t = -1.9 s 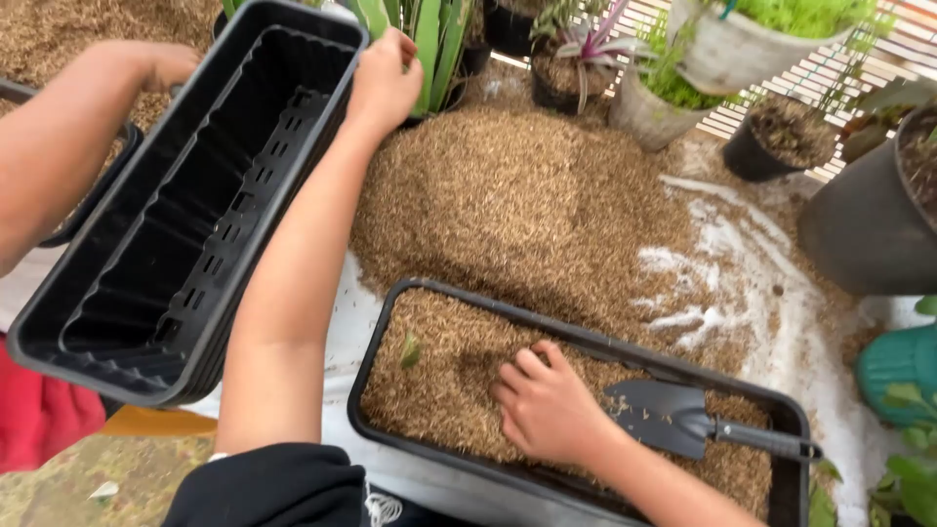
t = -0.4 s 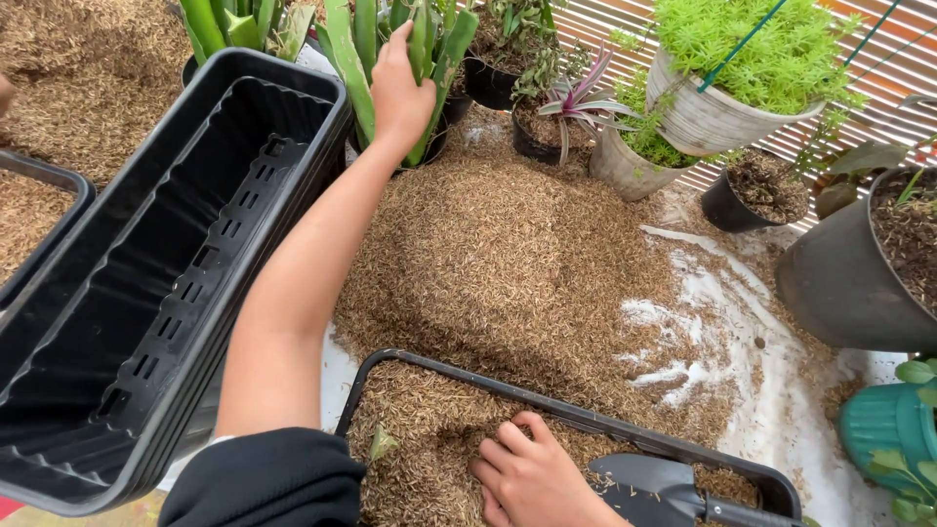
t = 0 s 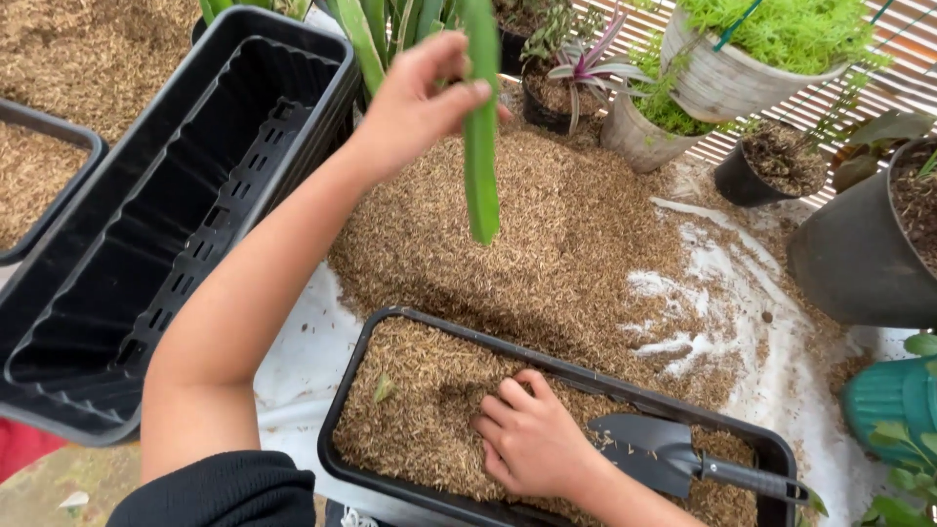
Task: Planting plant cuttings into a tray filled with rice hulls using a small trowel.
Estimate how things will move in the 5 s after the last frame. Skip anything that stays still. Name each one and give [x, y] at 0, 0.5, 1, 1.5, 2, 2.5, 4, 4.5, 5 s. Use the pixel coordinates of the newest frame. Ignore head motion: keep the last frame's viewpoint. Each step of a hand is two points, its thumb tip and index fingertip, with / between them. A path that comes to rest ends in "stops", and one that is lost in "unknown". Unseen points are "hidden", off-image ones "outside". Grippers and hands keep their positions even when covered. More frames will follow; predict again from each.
small dark hand trowel: [685, 461] [685, 461] [685, 461] [685, 461] [685, 461] [685, 461] [687, 241] [656, 279] [692, 330]
long green plant cutting: [480, 124] [496, 359] [476, 399] [469, 402] [474, 410] [482, 420] stops
left hand: [484, 87]/[486, 70] [496, 367]/[513, 350] [469, 421]/[511, 400] [367, 294]/[416, 278] [501, 440]/[497, 415] [511, 435]/[519, 407] [502, 449]/[506, 417] [501, 445]/[507, 407] [506, 442]/[500, 398]
right hand: [482, 446]/[488, 429] [485, 446]/[484, 426] [481, 427]/[494, 401] [463, 419]/[467, 390] [476, 412]/[482, 402] [503, 420]/[505, 381] [702, 287]/[698, 268] [658, 288]/[651, 278] [706, 342]/[700, 352]

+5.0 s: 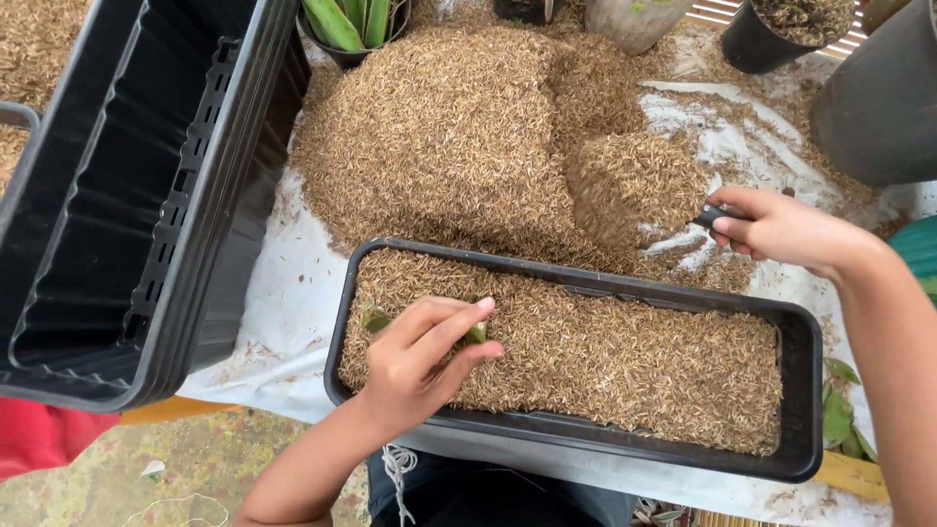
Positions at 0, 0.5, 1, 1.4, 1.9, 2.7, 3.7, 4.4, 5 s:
small dark hand trowel: [700, 212] [592, 293] [577, 288] [558, 282] [495, 275] [595, 317] [734, 219] [656, 205] [694, 244]
left hand: [503, 351]/[489, 307] [512, 356]/[495, 323] [507, 356]/[494, 324] [504, 351]/[503, 325] [506, 353]/[502, 326] [508, 357]/[491, 326] stops
right hand: [719, 225]/[712, 238] [634, 307]/[616, 289] [636, 319]/[613, 283] [614, 304]/[594, 275] [560, 292]/[533, 266] [661, 348]/[638, 308] [789, 240]/[772, 237] [675, 222]/[659, 216] [737, 265]/[722, 279]

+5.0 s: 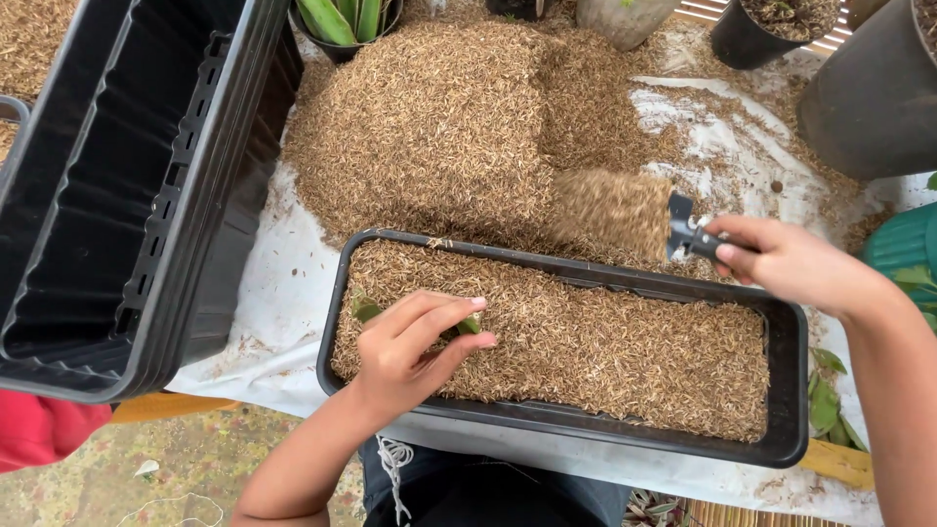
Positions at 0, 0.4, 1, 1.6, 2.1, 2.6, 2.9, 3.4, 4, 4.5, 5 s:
small dark hand trowel: [682, 231] [599, 315] [605, 360] [574, 375] [566, 370] [593, 336] [582, 355] [624, 318] [622, 326] [594, 316] [609, 353]
right hand: [725, 253]/[711, 268] [658, 342]/[642, 311] [676, 399]/[656, 352] [684, 408]/[618, 361] [657, 400]/[596, 358] [690, 361]/[636, 324] [647, 380]/[617, 343] [700, 366]/[670, 318] [702, 365]/[662, 321] [676, 338]/[638, 306] [683, 389]/[645, 357]

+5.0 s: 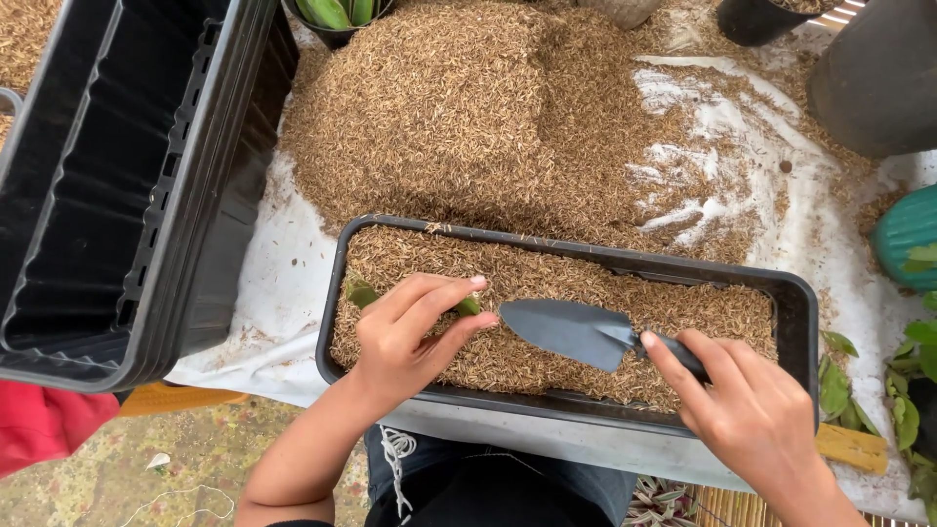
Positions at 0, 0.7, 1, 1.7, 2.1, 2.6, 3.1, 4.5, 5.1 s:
small dark hand trowel: [612, 338] [678, 360] [690, 348] [664, 225] [661, 212] [713, 219] [607, 356] [611, 302] [623, 300]
left hand: [497, 322]/[477, 287] [497, 321]/[480, 287] [495, 321]/[478, 288] [497, 322]/[480, 286] [495, 322]/[474, 281] [490, 329]/[459, 289] [408, 396]/[428, 366] [477, 412]/[459, 343] [445, 433]/[435, 344]
right hand: [688, 373]/[649, 341] [780, 380]/[719, 346] [769, 368]/[726, 338] [700, 233]/[677, 233] [712, 220]/[678, 217] [767, 242]/[749, 225] [673, 374]/[633, 362] [665, 333]/[649, 294] [680, 323]/[658, 289]

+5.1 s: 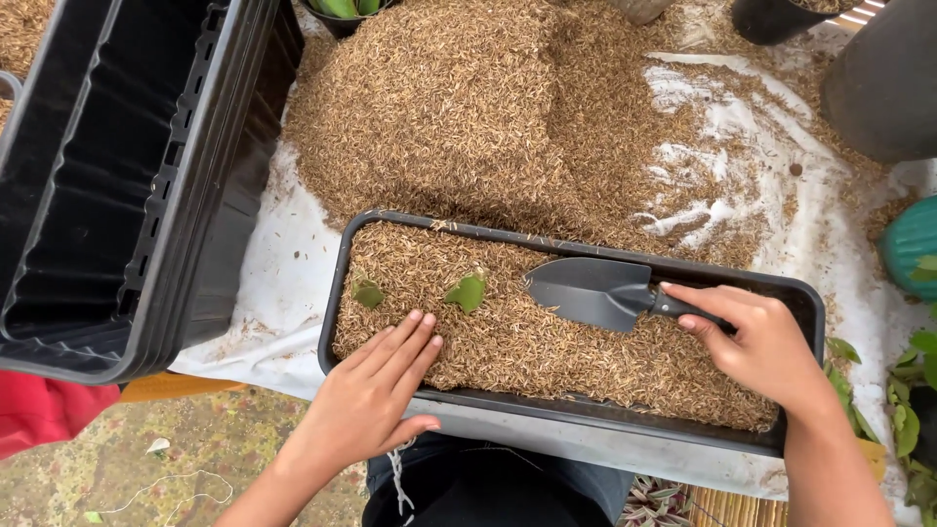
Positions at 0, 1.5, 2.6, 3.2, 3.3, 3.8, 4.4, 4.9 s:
small dark hand trowel: [630, 297] [573, 355] [621, 300] [595, 277] [584, 266] [500, 242] [533, 249] [630, 290]
left hand: [448, 427]/[440, 338] [437, 423]/[447, 378] [526, 418]/[516, 328] [538, 432]/[533, 345] [531, 438]/[529, 351] [305, 325]/[313, 299] [356, 282]/[392, 234] [350, 262]/[374, 225]
right hand: [687, 322]/[666, 287] [658, 363]/[614, 347] [685, 325]/[660, 313] [675, 303]/[630, 292] [681, 295]/[626, 280] [557, 254]/[540, 244] [590, 268]/[575, 254] [698, 313]/[674, 298]

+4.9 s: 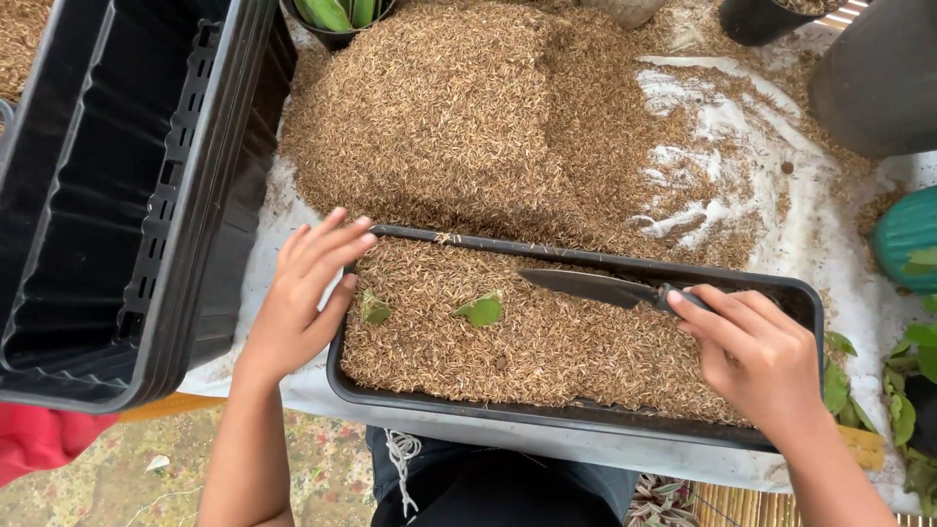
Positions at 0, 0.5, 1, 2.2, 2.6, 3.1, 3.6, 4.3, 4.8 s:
small dark hand trowel: [630, 294] [631, 335] [705, 339] [730, 338] stops
left hand: [352, 277]/[375, 240] [376, 344]/[365, 338] [504, 404]/[516, 392] [538, 401]/[532, 343] [542, 393]/[519, 349] [550, 390]/[524, 336] [550, 390]/[514, 352] [548, 389]/[512, 361] [550, 393]/[521, 352]
right hand: [697, 315]/[673, 301] [705, 339]/[671, 337] [775, 358]/[747, 330] [540, 340]/[541, 332] [549, 340]/[522, 322] [544, 347]/[549, 333] [543, 345]/[527, 331] [543, 348]/[533, 325] [536, 344]/[517, 302]

